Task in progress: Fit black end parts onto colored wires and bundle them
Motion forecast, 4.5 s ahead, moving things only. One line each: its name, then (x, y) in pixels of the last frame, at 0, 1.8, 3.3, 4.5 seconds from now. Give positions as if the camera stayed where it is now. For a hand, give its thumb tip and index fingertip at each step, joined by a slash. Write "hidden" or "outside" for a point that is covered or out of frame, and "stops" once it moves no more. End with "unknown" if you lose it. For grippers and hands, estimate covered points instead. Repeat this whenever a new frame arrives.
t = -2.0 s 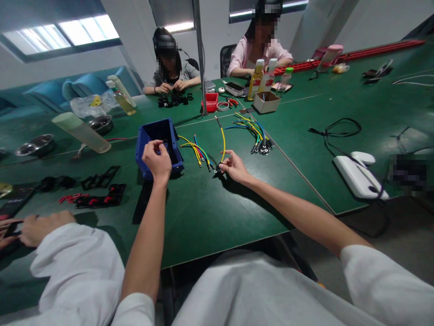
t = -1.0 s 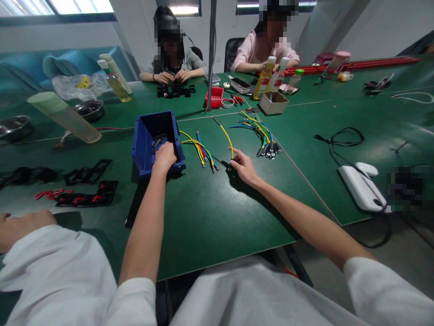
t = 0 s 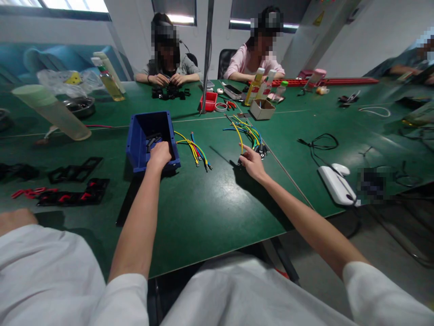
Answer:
yellow wire with black end: (240, 139) (263, 132) (260, 134) (258, 135)
left hand: (173, 154)/(172, 150) (164, 148)/(166, 144) stops
right hand: (241, 158)/(239, 144) (262, 152)/(264, 142) (264, 150)/(266, 144) (265, 149)/(265, 146)

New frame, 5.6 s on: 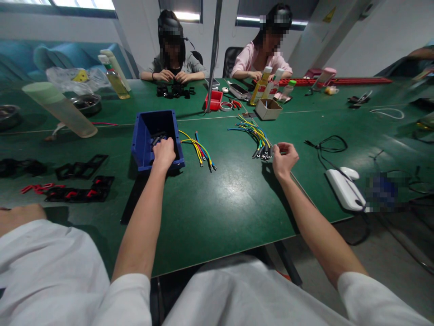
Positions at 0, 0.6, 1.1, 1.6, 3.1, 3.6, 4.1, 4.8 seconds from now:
yellow-green wire: (205, 149) (205, 149) (205, 149) (202, 142) (210, 144) (220, 143) (223, 144) (230, 146)
left hand: (169, 149)/(171, 144) (171, 149)/(171, 143) (172, 149)/(172, 143) (171, 149)/(173, 143) (173, 149)/(174, 142) (173, 149)/(173, 141) (173, 149)/(174, 141) (171, 140)/(170, 134)
right hand: (277, 146)/(277, 146) (218, 165)/(220, 166) (206, 150)/(208, 151) (205, 152)/(210, 154) (210, 153)/(212, 156) (219, 152)/(220, 156) (221, 159)/(222, 161) (225, 157)/(225, 163)

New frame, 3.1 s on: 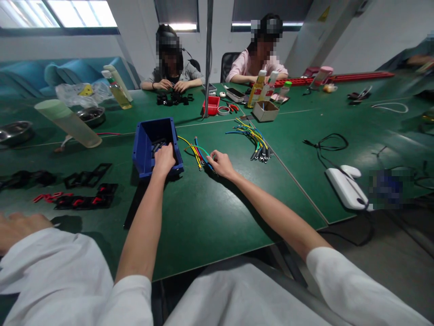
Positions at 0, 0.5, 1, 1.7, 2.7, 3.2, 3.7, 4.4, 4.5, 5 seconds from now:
yellow-green wire: (203, 149) (211, 148) (214, 149) (218, 151) (229, 160) (227, 160) (221, 165) (236, 154) (236, 153) (240, 153)
small black end sleeve: hidden hidden hidden hidden (173, 157) (195, 170) (200, 171) (205, 175) stops
left hand: (172, 154)/(173, 148) (172, 154)/(172, 147) (172, 155)/(173, 147) (169, 146)/(169, 140) (179, 156)/(176, 152) (204, 167)/(197, 165) (208, 171)/(204, 166) (212, 174)/(213, 170) (212, 174)/(213, 171) (211, 175)/(212, 174)
right hand: (207, 157)/(210, 160) (216, 156)/(217, 159) (218, 163)/(220, 164) (222, 160)/(223, 166) (227, 158)/(223, 164) (225, 157)/(223, 162) (223, 160)/(221, 166) (235, 155)/(230, 166) stops

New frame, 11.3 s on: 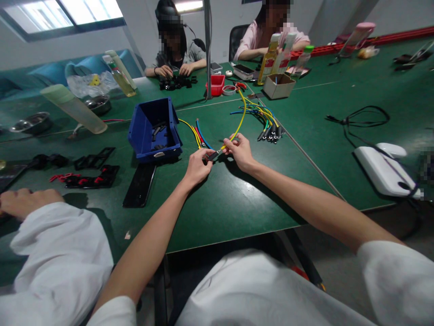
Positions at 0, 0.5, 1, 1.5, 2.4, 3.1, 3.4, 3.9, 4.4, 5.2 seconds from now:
yellow-green wire: (244, 115) (244, 114) (243, 114) (242, 115) (241, 115) (240, 115) (239, 115) stops

